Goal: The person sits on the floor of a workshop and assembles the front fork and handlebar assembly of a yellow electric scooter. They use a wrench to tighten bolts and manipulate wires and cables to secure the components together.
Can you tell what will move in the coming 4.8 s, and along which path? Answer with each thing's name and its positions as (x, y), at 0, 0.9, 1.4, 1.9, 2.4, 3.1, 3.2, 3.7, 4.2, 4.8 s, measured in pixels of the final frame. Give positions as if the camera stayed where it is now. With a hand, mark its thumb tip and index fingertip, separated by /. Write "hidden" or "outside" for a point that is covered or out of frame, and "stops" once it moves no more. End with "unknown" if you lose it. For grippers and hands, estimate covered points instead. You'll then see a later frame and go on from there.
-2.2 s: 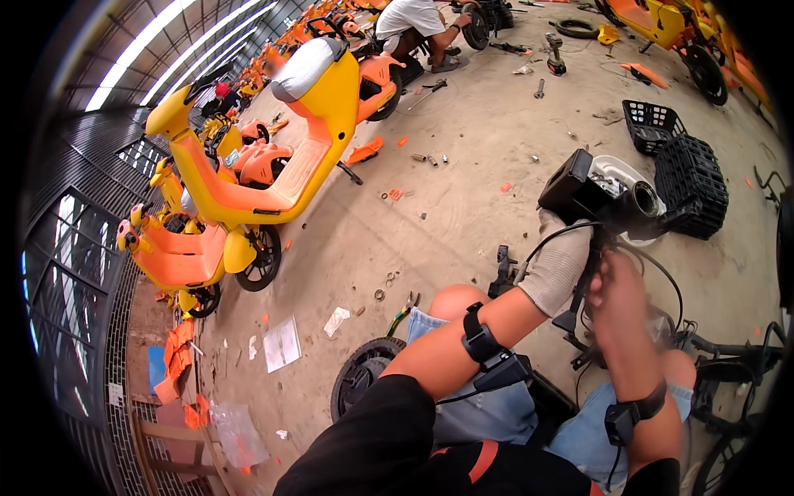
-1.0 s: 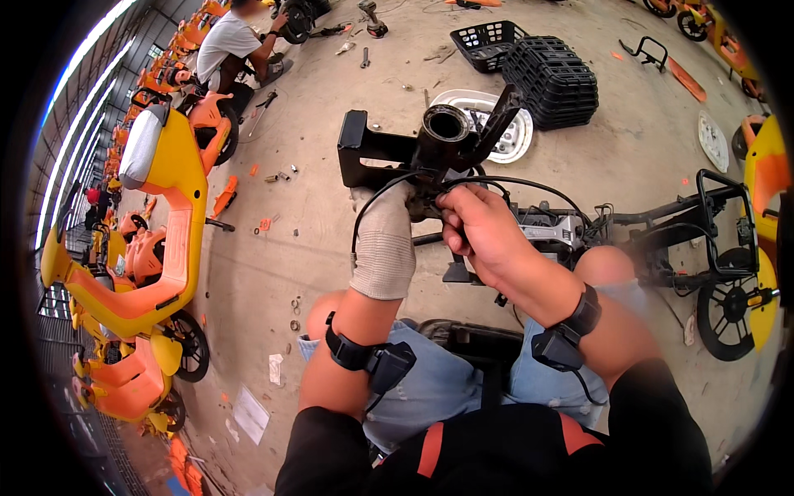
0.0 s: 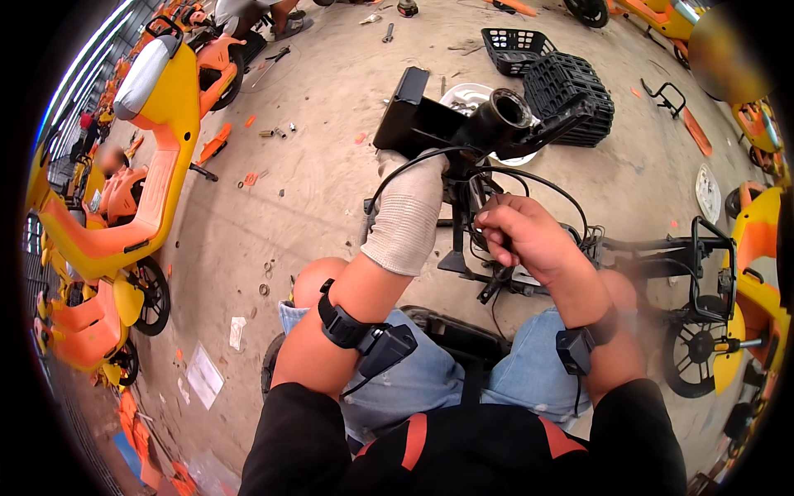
left hand: (438, 159)/(437, 154) (443, 163)/(452, 162) (443, 160)/(455, 158) (440, 157)/(453, 157) (435, 161)/(445, 161) (437, 161)/(438, 156) (438, 163)/(441, 158) (442, 164)/(452, 164) (433, 154)/(447, 153) (432, 155)/(455, 154)
right hand: (480, 211)/(484, 229) (477, 182)/(466, 186) (477, 173)/(465, 185) (479, 177)/(478, 194) (484, 188)/(496, 204) (481, 224)/(499, 233) (484, 221)/(509, 220) (484, 191)/(495, 186) (494, 189)/(501, 181) (502, 185)/(488, 196)

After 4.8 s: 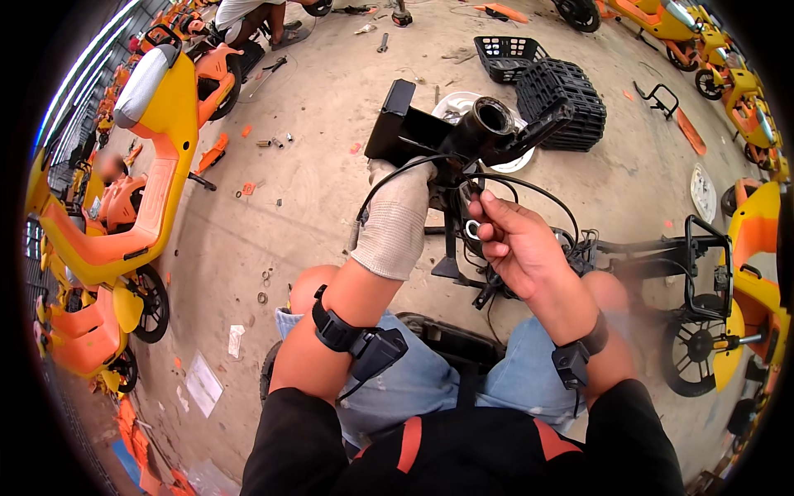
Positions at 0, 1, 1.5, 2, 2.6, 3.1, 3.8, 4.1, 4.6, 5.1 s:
left hand: (422, 164)/(444, 163) (429, 168)/(445, 166) (426, 168)/(415, 159) (425, 164)/(436, 162) (424, 167)/(444, 168) (428, 170)/(451, 166) (422, 167)/(427, 164) (419, 165)/(435, 163) stops
right hand: (489, 192)/(477, 202) (550, 174)/(539, 194) (475, 207)/(497, 195) (477, 198)/(486, 192) (483, 202)/(485, 192) (483, 195)/(489, 191) (503, 181)/(506, 174) (488, 204)/(502, 195) (476, 198)/(483, 189) (477, 204)/(485, 203)

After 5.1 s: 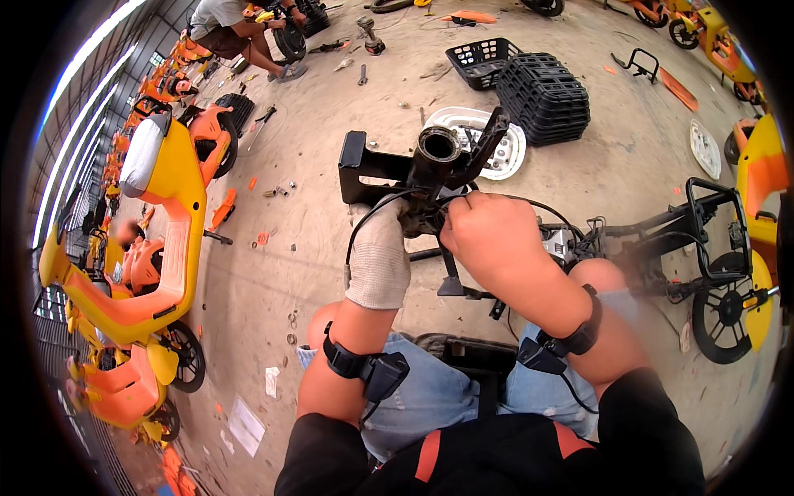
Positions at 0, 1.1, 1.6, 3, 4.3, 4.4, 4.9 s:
small dark metal fastener: hidden hidden hidden hidden (442, 220) (442, 220) (423, 243)
left hand: (401, 202)/(415, 195) (408, 200)/(392, 189) (407, 193)/(426, 193) (406, 199)/(410, 194) (402, 198)/(414, 191) (406, 199)/(413, 193) (400, 201)/(405, 197)
right hand: (459, 225)/(466, 221) (457, 231)/(458, 218) (448, 224)/(454, 213) (456, 220)/(455, 217) (457, 218)/(441, 221) (456, 219)/(441, 221) (432, 245)/(423, 255)

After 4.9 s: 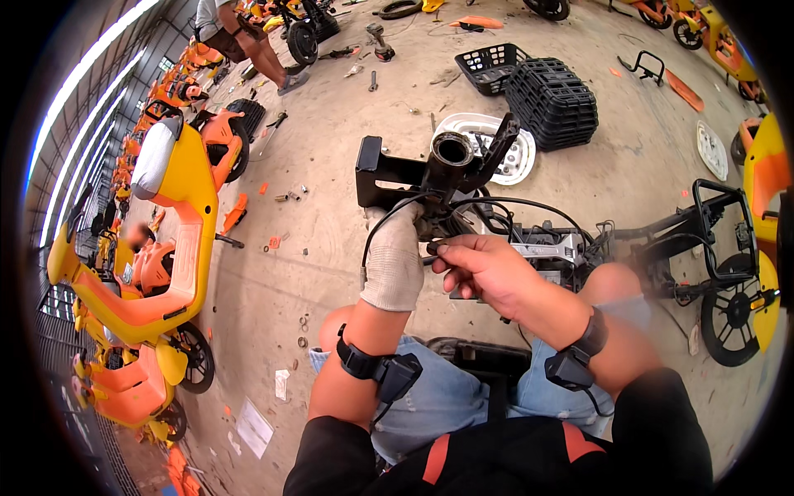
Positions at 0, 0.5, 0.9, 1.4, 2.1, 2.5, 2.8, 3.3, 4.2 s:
small dark metal fastener: (434, 247) (455, 250) (457, 246) (459, 239) (463, 243) (464, 240) (464, 236) (464, 232) (462, 230)
left hand: (412, 206)/(416, 202) (429, 238)/(441, 232) (451, 236)/(444, 238) (455, 247)/(450, 237) (455, 245)/(447, 244) (448, 250)/(441, 249) (452, 250)/(444, 246) (461, 246)/(454, 238) (457, 233)/(452, 228)
right hand: (444, 248)/(435, 258) (459, 258)/(462, 258) (458, 250)/(463, 254) (468, 241)/(464, 240) (472, 244)/(471, 242) (479, 310)/(494, 298) (485, 253)/(489, 248) (475, 241)/(475, 238) (460, 235)/(467, 235)

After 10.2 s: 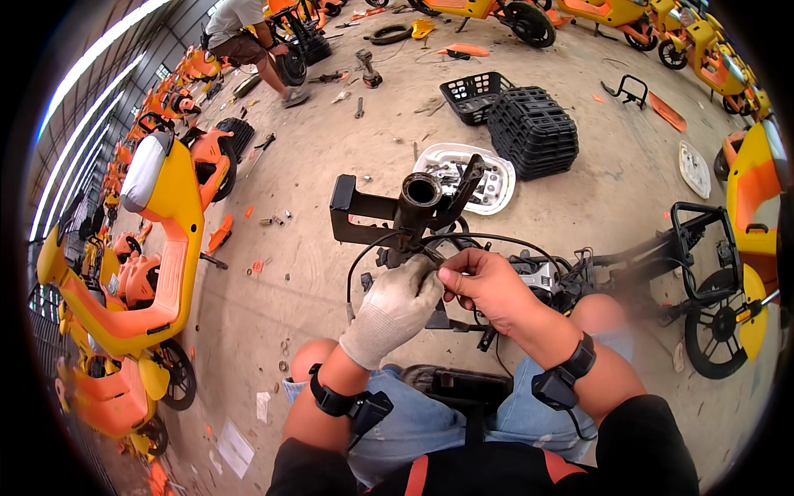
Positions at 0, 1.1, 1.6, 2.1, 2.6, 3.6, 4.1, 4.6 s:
small dark metal fastener: (438, 268) (453, 282) (453, 281) (454, 282) (445, 281) (444, 281) (453, 278) (455, 271)
left hand: (436, 274)/(433, 275) (446, 289)/(447, 275) (448, 293)/(446, 275) (453, 291)/(448, 277) (439, 287)/(436, 275) (436, 290)/(437, 280) (445, 275)/(442, 282) (449, 286)/(447, 275)
right hand: (438, 270)/(441, 274) (445, 296)/(461, 283) (448, 295)/(460, 282) (445, 297)/(463, 283) (449, 294)/(449, 275) (458, 293)/(458, 279) (465, 280)/(471, 271) (466, 274)/(470, 265)

